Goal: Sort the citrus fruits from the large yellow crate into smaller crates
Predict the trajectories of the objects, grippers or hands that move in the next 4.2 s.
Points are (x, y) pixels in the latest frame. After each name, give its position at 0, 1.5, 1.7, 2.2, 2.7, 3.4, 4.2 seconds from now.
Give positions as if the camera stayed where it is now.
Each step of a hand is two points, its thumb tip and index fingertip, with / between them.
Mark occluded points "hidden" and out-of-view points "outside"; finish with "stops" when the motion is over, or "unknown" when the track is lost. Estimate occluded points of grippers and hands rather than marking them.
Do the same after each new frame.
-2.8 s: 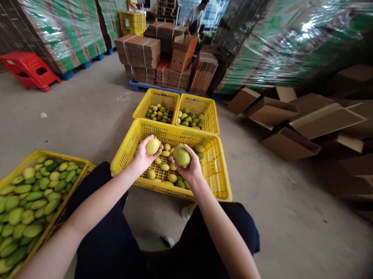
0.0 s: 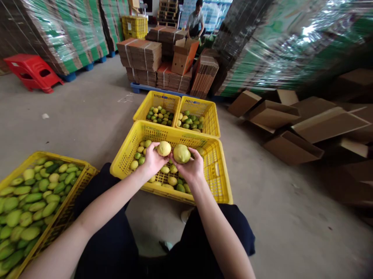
small yellow lemon: (164, 149) (173, 148) (172, 148) (172, 147) (168, 141) (158, 145) (160, 140)
large green citrus fruit: (182, 153) (188, 150) (189, 151) (187, 152) (188, 149) (187, 155) (188, 146)
left hand: (161, 142)/(164, 143) (177, 155)/(178, 143) (176, 156)/(175, 143) (178, 157)/(171, 141) (163, 139)/(168, 134) (158, 134)/(164, 137) (158, 132)/(162, 131)
right hand: (187, 148)/(184, 146) (181, 155)/(188, 143) (183, 154)/(187, 143) (183, 153)/(183, 144) (190, 146)/(192, 138) (193, 144)/(186, 145) (195, 142)/(188, 137)

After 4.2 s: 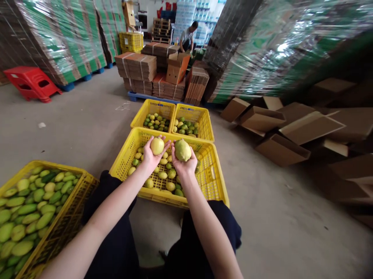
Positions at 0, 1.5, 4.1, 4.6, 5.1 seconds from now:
large green citrus fruit: (182, 150) (181, 151) (195, 151) hidden hidden
left hand: (155, 137)/(158, 137) (157, 140)/(161, 137) (148, 179)/(147, 183) (148, 177)/(147, 180) (148, 184)/(148, 187)
right hand: (189, 146)/(182, 142) (188, 143)/(187, 139) (202, 144)/(202, 145) (186, 181)/(187, 181) (176, 180)/(177, 177)

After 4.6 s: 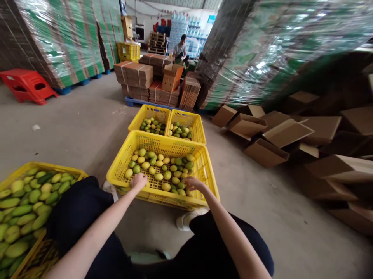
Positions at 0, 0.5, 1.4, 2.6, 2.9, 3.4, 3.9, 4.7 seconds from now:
large yellow citrus fruit: hidden hidden hidden (149, 159) (156, 145) (159, 158) (162, 153) (162, 157)
small yellow-green lemon: hidden hidden (160, 171) (163, 162) (172, 148) (174, 158) (177, 154) (170, 165)
left hand: (145, 176)/(144, 180) (145, 184)/(145, 187) (151, 168)/(154, 166) (149, 165)/(148, 156) (156, 153)/(156, 140) (162, 165)/(161, 149) (166, 161)/(162, 144) (160, 148)/(161, 154)
right hand: (180, 180)/(181, 180) (171, 180)/(172, 178) (160, 173)/(163, 171) (160, 163)/(163, 162) (166, 150)/(171, 147) (168, 162)/(170, 153) (171, 156)/(176, 150) (167, 153)/(168, 158)

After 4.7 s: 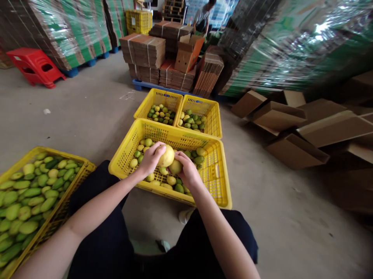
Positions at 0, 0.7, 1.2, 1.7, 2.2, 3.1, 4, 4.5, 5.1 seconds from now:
large yellow citrus fruit: (166, 156) (168, 161) (171, 165) (183, 154) (202, 145) (194, 148) (193, 149) (189, 149) (191, 154)
small yellow-green lemon: (175, 166) hidden hidden hidden (170, 137) (176, 147) (175, 148) (173, 146) (171, 148)

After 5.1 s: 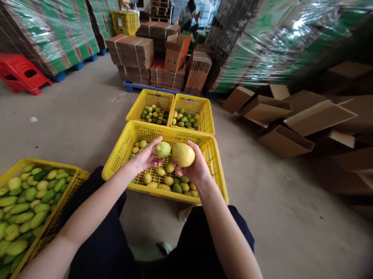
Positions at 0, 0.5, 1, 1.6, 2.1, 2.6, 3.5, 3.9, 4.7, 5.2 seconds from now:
large yellow citrus fruit: (183, 154) (182, 148) (183, 146) (184, 146) (181, 147) (175, 156) (177, 158) stops
small yellow-green lemon: (163, 150) (163, 144) (166, 146) (164, 146) (165, 144) (162, 151) (158, 150) (158, 153) (156, 154) (152, 155)
left hand: (165, 134)/(166, 154) (170, 149)/(161, 139) (169, 153)/(164, 143) (169, 155)/(163, 144) (162, 142)/(163, 141) (164, 144)/(166, 147) (155, 142)/(164, 144) (162, 142)/(162, 147) (157, 148)/(161, 145) (157, 139)/(156, 149)
right hand: (185, 139)/(173, 152) (179, 144)/(182, 141) (180, 150)/(181, 138) (182, 152)/(182, 142) (180, 147)/(182, 141) (173, 144)/(173, 146) (181, 148)/(177, 148) (181, 145)/(180, 147) (185, 150)/(179, 147) (179, 146)/(178, 148)

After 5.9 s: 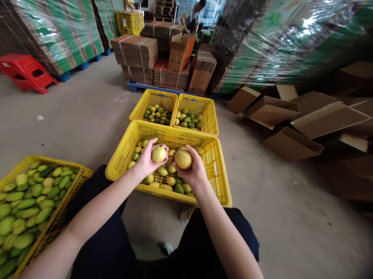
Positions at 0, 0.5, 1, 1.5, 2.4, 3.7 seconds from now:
large yellow citrus fruit: (183, 158) (184, 158) (184, 158) (184, 158) (186, 158) (189, 148)
small yellow-green lemon: (159, 154) (158, 153) (155, 151) (157, 152) (161, 151) (164, 143)
left hand: (161, 137)/(162, 145) (158, 145)/(162, 144) (158, 143)/(160, 144) (160, 143)/(160, 145) (159, 140)/(167, 144) (169, 153)/(164, 141)
right hand: (184, 147)/(181, 149) (185, 148)/(180, 148) (187, 149)/(182, 147) (187, 148)/(181, 147) (188, 148)/(186, 148) (182, 153)/(191, 145)

